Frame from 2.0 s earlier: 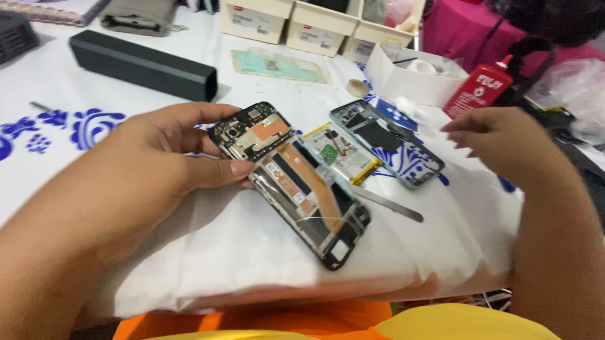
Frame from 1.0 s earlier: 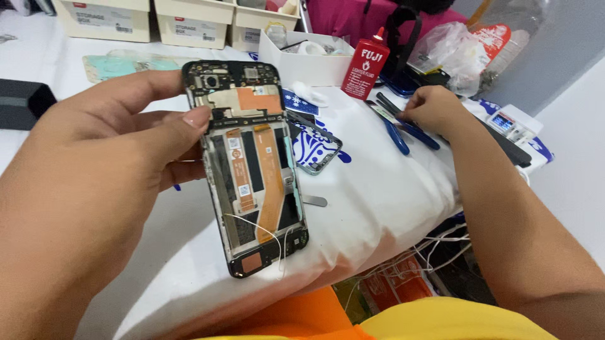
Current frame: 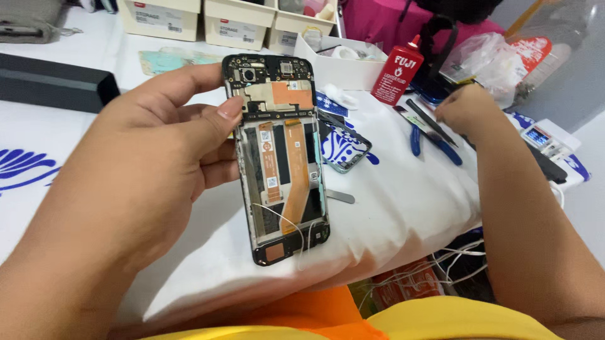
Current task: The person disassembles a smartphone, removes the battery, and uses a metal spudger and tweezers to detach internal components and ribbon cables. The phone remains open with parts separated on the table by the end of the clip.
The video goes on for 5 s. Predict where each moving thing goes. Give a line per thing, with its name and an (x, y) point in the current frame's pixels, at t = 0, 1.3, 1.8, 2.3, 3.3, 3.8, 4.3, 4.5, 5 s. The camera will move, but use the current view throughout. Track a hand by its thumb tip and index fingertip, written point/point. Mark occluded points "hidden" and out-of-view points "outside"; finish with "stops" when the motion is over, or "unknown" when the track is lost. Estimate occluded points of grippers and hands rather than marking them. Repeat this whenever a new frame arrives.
opened smartphone chassis: (279, 159) (226, 180) (222, 177) (220, 180) (223, 185) (225, 186) (228, 188) stops
metal tweezers: hidden (262, 76) (270, 87) (260, 94) (259, 99) (257, 99) (260, 92) (266, 95) (262, 103)
left hand: (235, 105)/(244, 79) (167, 126)/(191, 109) (167, 120)/(199, 107) (171, 124)/(211, 115) (178, 128)/(213, 118) (178, 131)/(208, 122) (180, 134)/(208, 125) (180, 133)/(209, 123) (182, 138)/(213, 128)
right hand: (436, 116)/(441, 113) (246, 88)/(255, 75) (246, 101)/(258, 86) (251, 99)/(261, 100) (249, 101)/(268, 106) (250, 98)/(267, 107) (250, 98)/(262, 99) (256, 101)/(268, 96) (248, 105)/(258, 100)

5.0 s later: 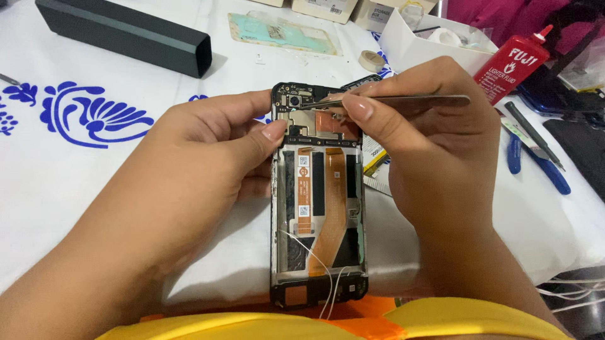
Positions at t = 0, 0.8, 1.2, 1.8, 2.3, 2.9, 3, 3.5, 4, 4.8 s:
opened smartphone chassis: (318, 194) (324, 199) (326, 201) (322, 205) (322, 204) (321, 207) (321, 208) (323, 210) (322, 209) (300, 205)
metal tweezers: (383, 102) (383, 110) (385, 109) (392, 98) (398, 98) (397, 114) (398, 113) (398, 113) (393, 112) (360, 94)
left hand: (284, 127)/(311, 118) (286, 135)/(309, 128) (289, 138)/(310, 126) (291, 143)/(309, 129) (287, 140)/(310, 129) (289, 144)/(312, 137) (289, 146)/(314, 142) (292, 148)/(317, 144) (299, 118)/(322, 152) (312, 114)/(294, 136)
right hand: (364, 102)/(379, 98) (370, 109)/(390, 118) (370, 111)/(390, 119) (371, 110)/(383, 105) (375, 104)/(387, 101) (370, 115)/(385, 114) (369, 110)/(388, 117) (372, 111)/(399, 122) (370, 115)/(387, 120) (349, 100)/(343, 146)

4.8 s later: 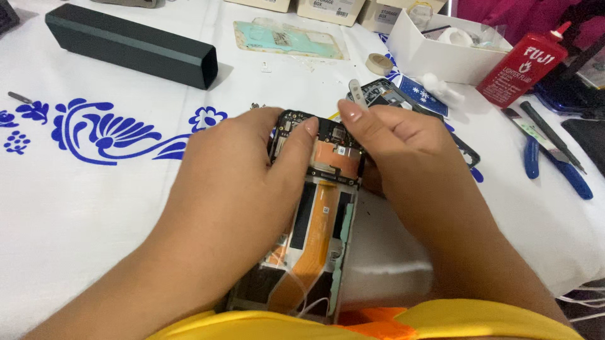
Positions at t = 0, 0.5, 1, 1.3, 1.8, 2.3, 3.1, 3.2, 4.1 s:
opened smartphone chassis: (304, 215) (311, 219) (309, 220) (306, 219) (311, 222) (311, 223) (314, 205) stops
metal tweezers: (361, 102) (364, 107) (372, 105) (368, 104) (365, 105) (369, 102) (441, 68) (438, 66) (436, 73)
left hand: (313, 125)/(297, 147) (293, 160)/(282, 156) (282, 159)/(275, 148) (302, 123)/(293, 119) (303, 149)/(288, 155) (307, 136)/(297, 139) (328, 139)/(337, 116) (332, 140)/(336, 115) (324, 144)/(332, 111)
right hand: (351, 109)/(346, 154) (344, 116)/(344, 161) (351, 114)/(339, 153) (350, 113)/(332, 147) (345, 113)/(340, 156) (348, 108)/(337, 148) (433, 64)/(432, 53) (426, 58)/(426, 47) (416, 67)/(424, 52)

